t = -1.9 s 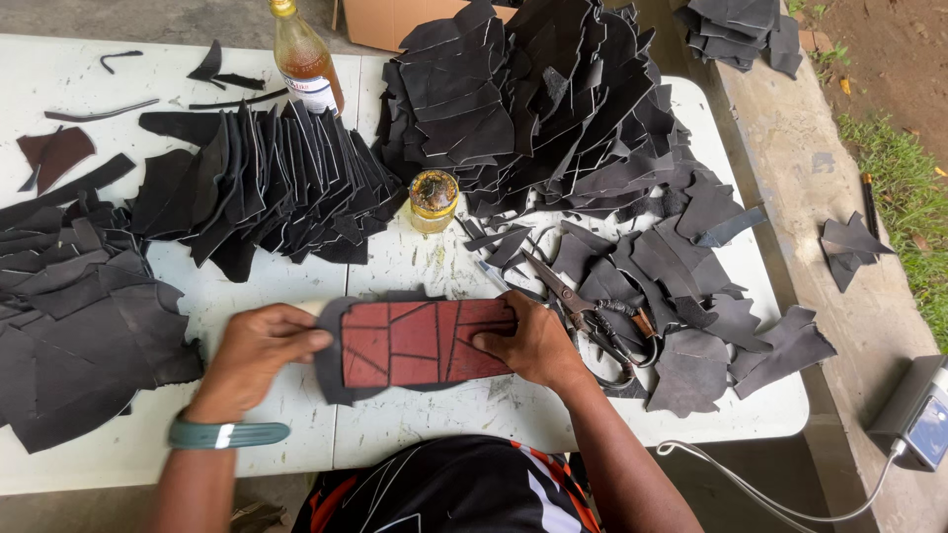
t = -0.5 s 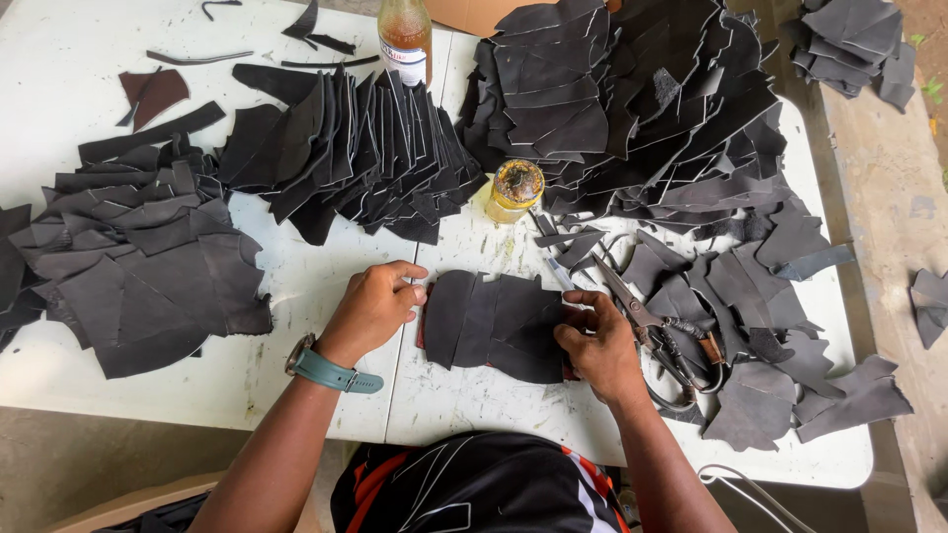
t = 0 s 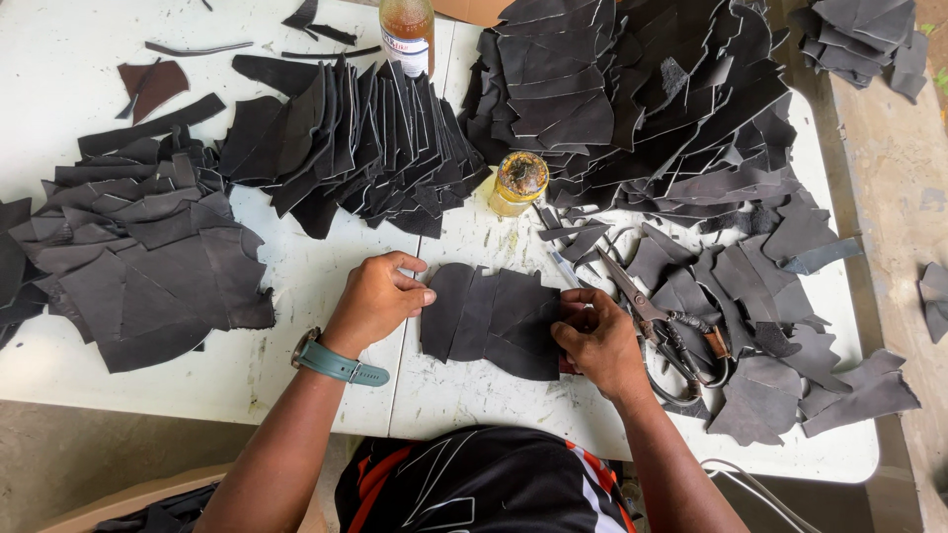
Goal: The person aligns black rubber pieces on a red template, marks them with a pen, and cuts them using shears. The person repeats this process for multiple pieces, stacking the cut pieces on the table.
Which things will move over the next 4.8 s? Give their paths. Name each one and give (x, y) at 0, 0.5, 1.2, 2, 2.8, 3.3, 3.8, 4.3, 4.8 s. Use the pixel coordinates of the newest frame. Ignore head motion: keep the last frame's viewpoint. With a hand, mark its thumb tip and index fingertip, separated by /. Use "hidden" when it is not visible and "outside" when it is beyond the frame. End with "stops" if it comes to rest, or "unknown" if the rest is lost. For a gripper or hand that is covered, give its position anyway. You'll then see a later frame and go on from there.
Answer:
red template with black lines: (567, 355) (568, 342) (563, 322) (553, 332) stops
black patchwork rubber panel: (490, 321) (482, 327) (478, 324) (492, 325) (452, 316) (444, 318) stops
left hand: (430, 293)/(424, 269) (428, 299)/(418, 267) (444, 295)/(446, 261) (419, 260)/(425, 238) (521, 353)/(519, 311) (511, 355)/(508, 318) (510, 350)/(501, 317) (496, 348)/(485, 314) (498, 346)/(489, 310)
right hand: (556, 328)/(563, 301) (569, 340)/(585, 302) (568, 370)/(551, 326) (559, 378)/(546, 324) (635, 373)/(619, 356) (556, 394)/(547, 355) (679, 361)/(675, 343) (779, 366)/(824, 341) (693, 380)/(713, 347)

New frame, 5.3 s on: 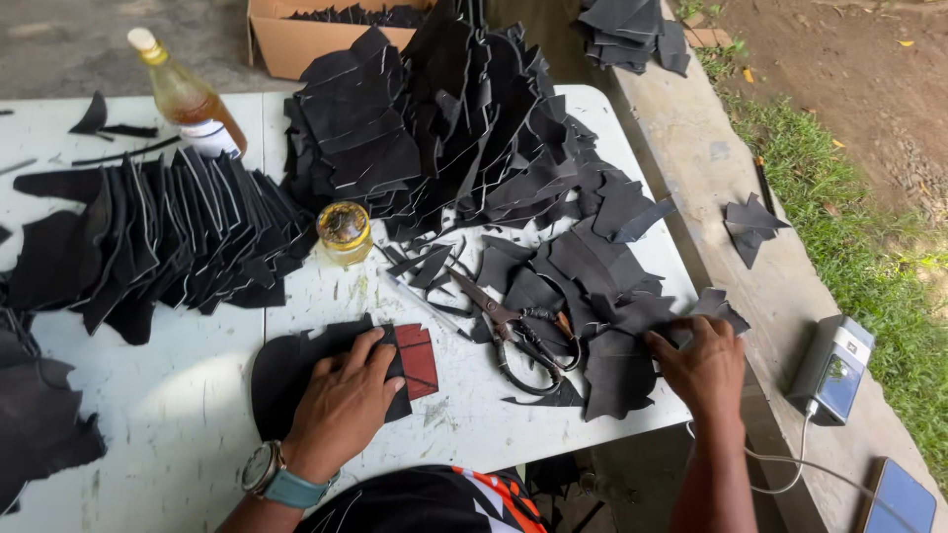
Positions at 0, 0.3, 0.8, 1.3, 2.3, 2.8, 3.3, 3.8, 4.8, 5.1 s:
black rubber scrap with pointed tail: hidden (641, 317) (633, 319) (460, 362) (431, 356) (422, 343) (414, 342) (422, 361) (415, 367) (430, 372)
long notched black rubber scrap: (711, 314) (733, 323) (711, 345) stops
left hand: (401, 385)/(387, 357) (406, 382)/(401, 359) (402, 386)/(401, 360) (403, 385)/(398, 359) (403, 391)/(398, 361) (394, 385)/(396, 323) (397, 386)/(405, 350) (398, 386)/(411, 351) (402, 392)/(413, 353) (409, 392)/(393, 321)
right hand: (653, 339)/(682, 326) (646, 333)/(677, 324) (641, 318)/(669, 312) (456, 329)/(460, 316) (460, 420)/(457, 372) (429, 398)/(438, 350) (429, 432)/(430, 389) (426, 452)/(431, 406) (429, 406)/(443, 351) (470, 375)/(467, 353)

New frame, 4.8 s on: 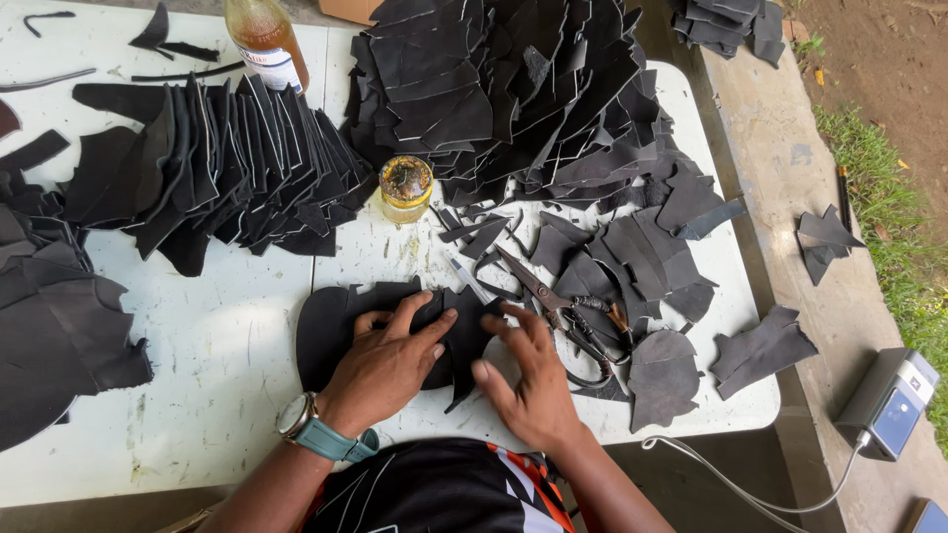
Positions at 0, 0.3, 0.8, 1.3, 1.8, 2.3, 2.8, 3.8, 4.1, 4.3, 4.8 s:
black patchwork rubber panel: (370, 338) (370, 338) (370, 338) (370, 338) (378, 327) (394, 323) (394, 328) (405, 321) (395, 323) stops
black rubber scrap with pointed tail: (467, 333) (476, 339) (475, 337) (539, 347) (550, 349) (550, 349) (550, 349) (550, 349) (550, 349) (550, 349) (548, 292)
left hand: (441, 355)/(454, 317) (449, 356)/(441, 283) (449, 358)/(438, 316) (446, 356)/(440, 321) (402, 328)/(412, 319) (379, 299)/(373, 279) (337, 303)/(327, 300) (354, 312)/(340, 285) (350, 321)/(334, 291) (419, 321)/(427, 305) (423, 344)/(421, 307)
right hand: (470, 373)/(489, 320) (511, 347)/(510, 324) (514, 317)/(505, 295) (569, 316)/(555, 301) (412, 366)/(416, 308) (417, 366)/(395, 323) (434, 381)/(434, 317) (436, 377)/(416, 328) (433, 383)/(413, 333) (420, 392)/(408, 343) (498, 365)/(509, 306)

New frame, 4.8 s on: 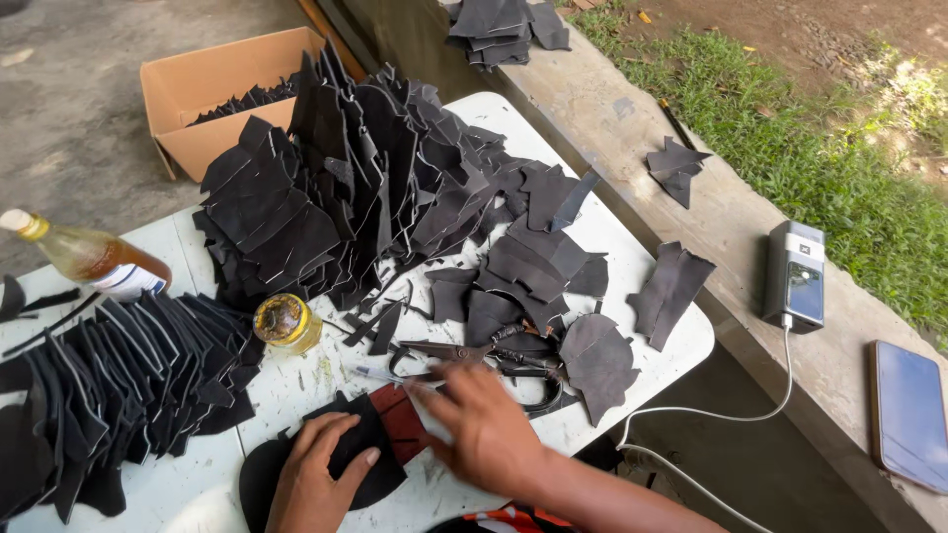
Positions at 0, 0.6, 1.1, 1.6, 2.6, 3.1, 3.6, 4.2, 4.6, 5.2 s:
black rubber scrap with pointed tail: (442, 366) (428, 307) (424, 299) stops
broad black rubber scrap: (527, 264) (527, 264) (527, 264) (527, 264) (527, 264) (539, 231) (576, 222) (576, 222) (576, 222) hidden
angular black rubber scrap: hidden hidden hidden hidden hidden (512, 284) (512, 284) (602, 202) stops
blue-black rubber scrap: (560, 198) (560, 198) (560, 198) (560, 198) (560, 198) (549, 181) (555, 141) stops
left hand: (367, 451)/(352, 416) (371, 444)/(357, 408) (383, 450)/(366, 407) (392, 455)/(373, 410) (388, 451)/(371, 410) (385, 455)/(368, 414) (388, 453)/(370, 411) stops
right hand: (429, 444)/(409, 386) (489, 312)/(470, 275) (489, 427)/(491, 426) (541, 328)/(531, 316) (583, 260)/(583, 235) (572, 214)/(584, 206) (554, 266)/(571, 264) (616, 219)/(648, 186) (535, 273)/(533, 265) (601, 233)/(607, 228)

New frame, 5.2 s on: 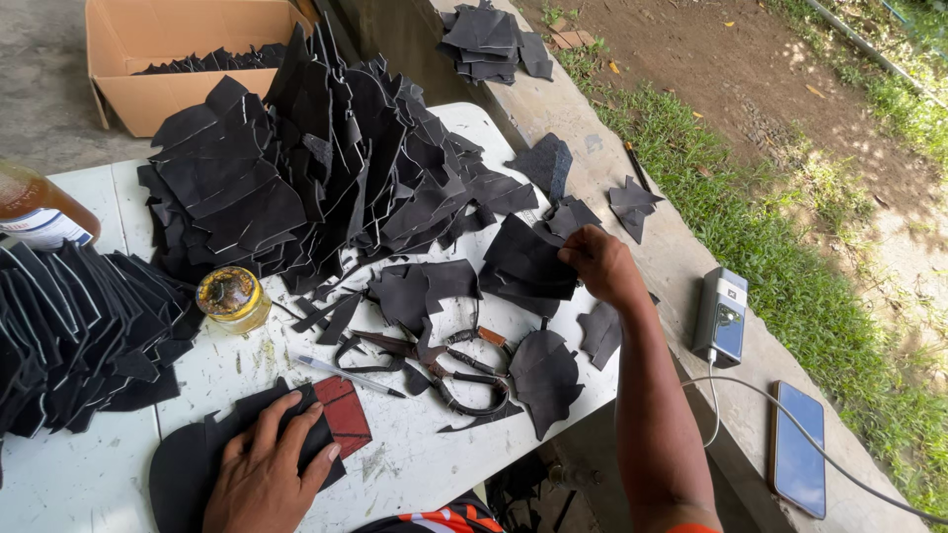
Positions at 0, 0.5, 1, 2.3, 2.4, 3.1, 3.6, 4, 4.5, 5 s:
black rubber scrap with folded edge: (452, 280) (452, 280) (452, 280) (526, 257) (533, 257) (564, 208) (429, 298) (300, 400) (302, 417) (304, 427)
left hand: (329, 451)/(315, 407) (333, 454)/(316, 406) (333, 452)/(316, 405) (334, 450)/(317, 403) (335, 448)/(317, 401) (331, 449)/(312, 403) (329, 454)/(305, 401) (323, 450)/(304, 399) (326, 450)/(299, 406) (310, 444)/(288, 389)
right hand: (566, 254)/(572, 250) (551, 251)/(564, 243) (531, 240)/(535, 231) (564, 244)/(564, 227) (574, 233)/(570, 223) (585, 213)/(607, 202) (486, 275)/(486, 242) (361, 368)/(358, 330) (363, 393)/(377, 377) (371, 405)/(387, 386)

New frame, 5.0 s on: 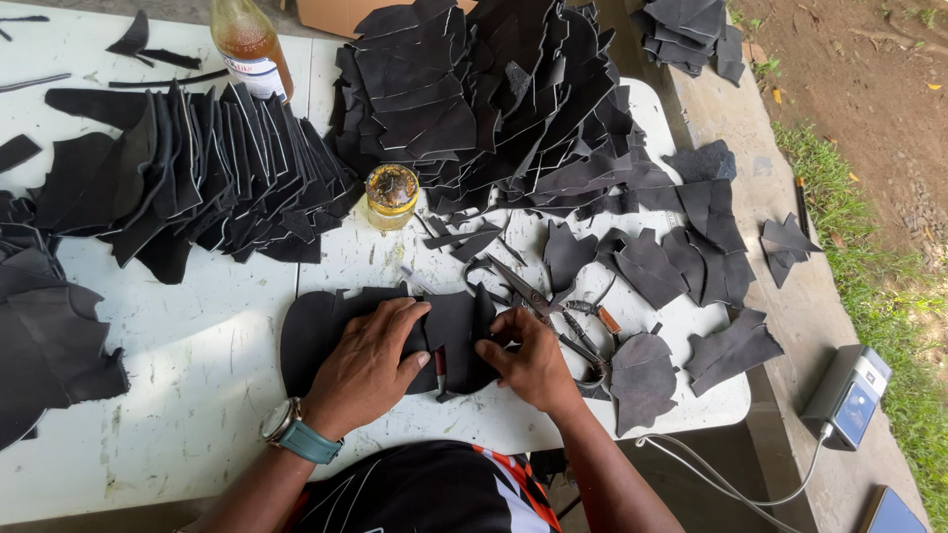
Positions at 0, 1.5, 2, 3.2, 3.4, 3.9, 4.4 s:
black rubber scrap with folded edge: (459, 339) (461, 340) (448, 342) (442, 331) (447, 339) stops
left hand: (424, 358)/(420, 304) (437, 371)/(435, 321) (431, 362)/(431, 322) (424, 371)/(420, 331) (431, 367)/(425, 326) (428, 372)/(433, 320) (417, 347)/(427, 294)
right hand: (482, 347)/(498, 336) (491, 320)/(498, 286) (468, 357)/(486, 316) (447, 394)/(438, 376) (468, 369)/(464, 345) (466, 363)/(475, 320) (466, 366)/(458, 336)

